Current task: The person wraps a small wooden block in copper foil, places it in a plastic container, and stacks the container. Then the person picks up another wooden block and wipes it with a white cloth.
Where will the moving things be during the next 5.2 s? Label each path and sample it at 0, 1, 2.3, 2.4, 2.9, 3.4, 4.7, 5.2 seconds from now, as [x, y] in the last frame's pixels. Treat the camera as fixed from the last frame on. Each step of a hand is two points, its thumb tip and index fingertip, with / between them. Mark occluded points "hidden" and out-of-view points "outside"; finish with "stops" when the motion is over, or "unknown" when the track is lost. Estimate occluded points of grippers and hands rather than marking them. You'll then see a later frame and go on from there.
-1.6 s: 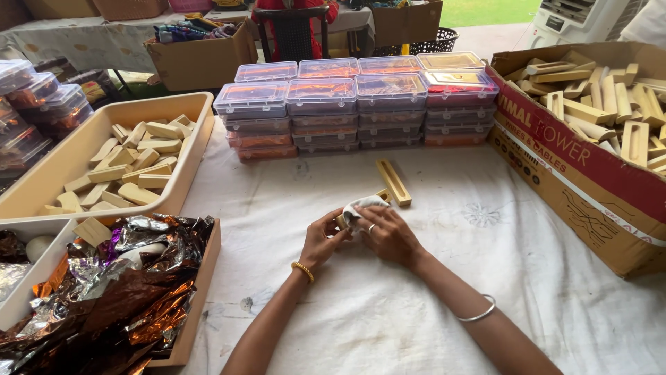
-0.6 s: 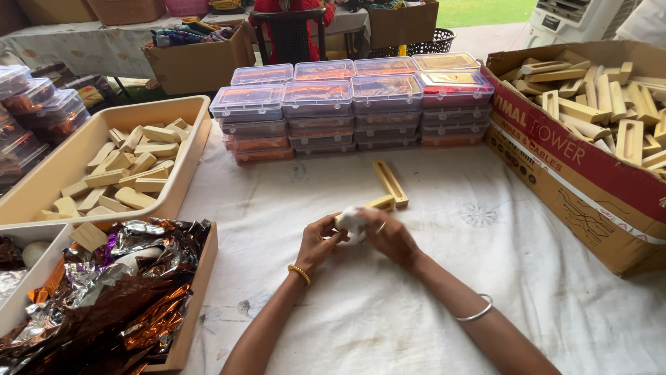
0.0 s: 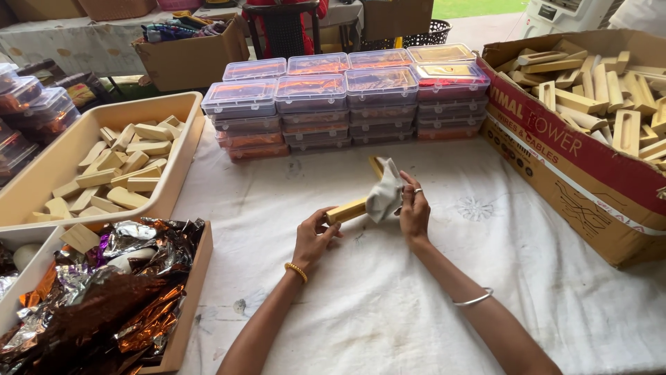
white cloth: [384, 193] [382, 183] [349, 207] [353, 208] [353, 223] [367, 201] [360, 213] [368, 208]
left hand: [339, 224]/[336, 207] [339, 224]/[337, 208] [349, 234]/[348, 225] [348, 230]/[348, 216] [347, 229]/[343, 214] [334, 219]/[330, 208] [341, 226]/[339, 209] [341, 226]/[340, 209]
right hand: [408, 184]/[400, 173] [388, 192]/[398, 173] [358, 223]/[349, 209] [359, 220]/[353, 204] [368, 220]/[359, 207] [380, 207]/[378, 201] [361, 222]/[356, 204] [375, 205]/[377, 199]

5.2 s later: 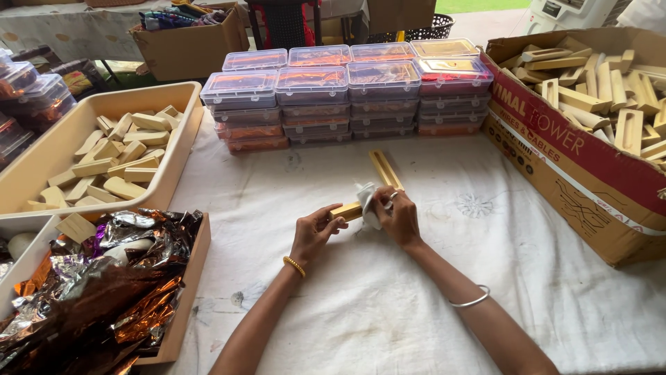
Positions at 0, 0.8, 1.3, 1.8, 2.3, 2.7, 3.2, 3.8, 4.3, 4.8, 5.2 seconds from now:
grooved wooden block: [355, 209] [353, 206] [368, 203] [360, 209] [367, 207] [356, 209] [369, 208] [359, 210] stops
white cloth: [368, 202] [370, 200] [352, 209] [379, 205] [350, 213] [372, 210] [352, 213] [382, 205] [361, 205] [352, 212] [380, 205]
left hand: [340, 219]/[340, 203] [335, 213]/[334, 199] [350, 226]/[351, 212] [339, 215]/[342, 204] [341, 218]/[343, 209] [334, 214]/[337, 204] [342, 220]/[342, 209] [345, 222]/[343, 200] [345, 225]/[338, 195] stops
right hand: [375, 199]/[377, 193] [379, 201]/[374, 189] [359, 222]/[346, 204] [381, 202]/[377, 189] [351, 222]/[343, 200] [375, 210]/[369, 193] [350, 223]/[348, 199] [383, 205]/[378, 188] [361, 213]/[361, 195] [350, 217]/[351, 198] [381, 206]/[375, 190]

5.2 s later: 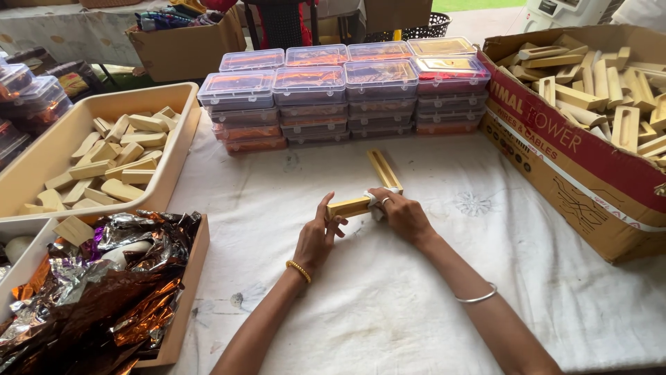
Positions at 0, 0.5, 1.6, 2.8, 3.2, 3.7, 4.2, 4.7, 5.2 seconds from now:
white cloth: [378, 202] [354, 207] [368, 203] [376, 205] [352, 209] [384, 199] [360, 206] [351, 207] [378, 201]
left hand: [341, 219]/[332, 192] [343, 222]/[336, 195] [341, 223]/[334, 196] [342, 221]/[338, 198] [342, 220]/[338, 196] [344, 221]/[340, 199] [337, 218]/[325, 194] [345, 226]/[337, 199] [348, 229]/[341, 203]
right hand: [378, 203]/[373, 186] [354, 214]/[352, 194] [369, 207]/[372, 190] [376, 203]/[370, 189] [347, 216]/[342, 199] [387, 196]/[381, 187] [364, 206]/[362, 193] [351, 211]/[347, 197] [374, 200]/[371, 189]

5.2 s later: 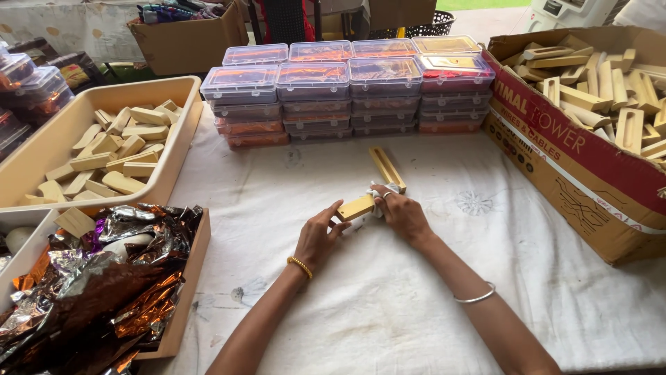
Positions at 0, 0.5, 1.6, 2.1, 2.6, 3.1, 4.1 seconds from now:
white cloth: [380, 198] [360, 207] [385, 194] [373, 205] [353, 207] [367, 208] [358, 207]
right hand: [376, 197]/[373, 185] [358, 205]/[354, 195] [378, 195]/[376, 188] [370, 200]/[365, 190] [348, 216]/[344, 196] [362, 202]/[359, 195] [358, 206]/[354, 191]

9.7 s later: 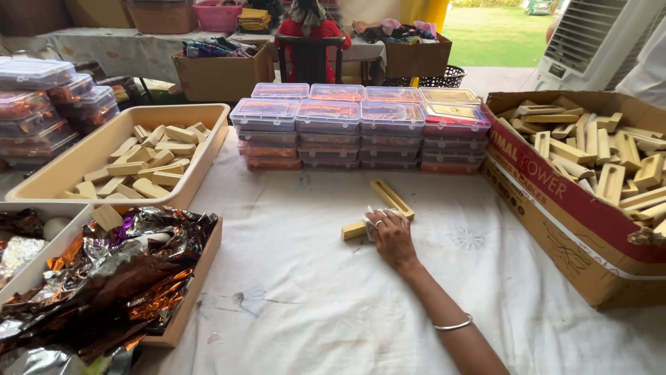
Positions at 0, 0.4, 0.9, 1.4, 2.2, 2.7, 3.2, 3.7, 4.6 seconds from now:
grooved wooden block: [366, 227] [381, 221] [370, 220] [377, 218] [374, 222] [380, 224] [370, 229] [371, 227] [364, 224]
white cloth: [373, 222] [367, 219] [388, 215] [358, 218] [365, 215] [362, 224] [387, 215] [396, 215] [386, 213]
left hand: outside/[328, 354] [354, 245]/[341, 220] [346, 230]/[345, 223] [344, 234]/[349, 226] [349, 239]/[352, 227] [352, 240]/[357, 229] [358, 245]/[356, 224] [354, 240]/[348, 217] [348, 241]/[349, 221]
right hand: [371, 227]/[368, 213] [371, 228]/[372, 213] [391, 217]/[385, 206] [361, 227]/[352, 212] [371, 226]/[352, 214] [365, 232]/[357, 223] [378, 217]/[384, 217] [391, 217]/[395, 215] [373, 233]/[384, 212]

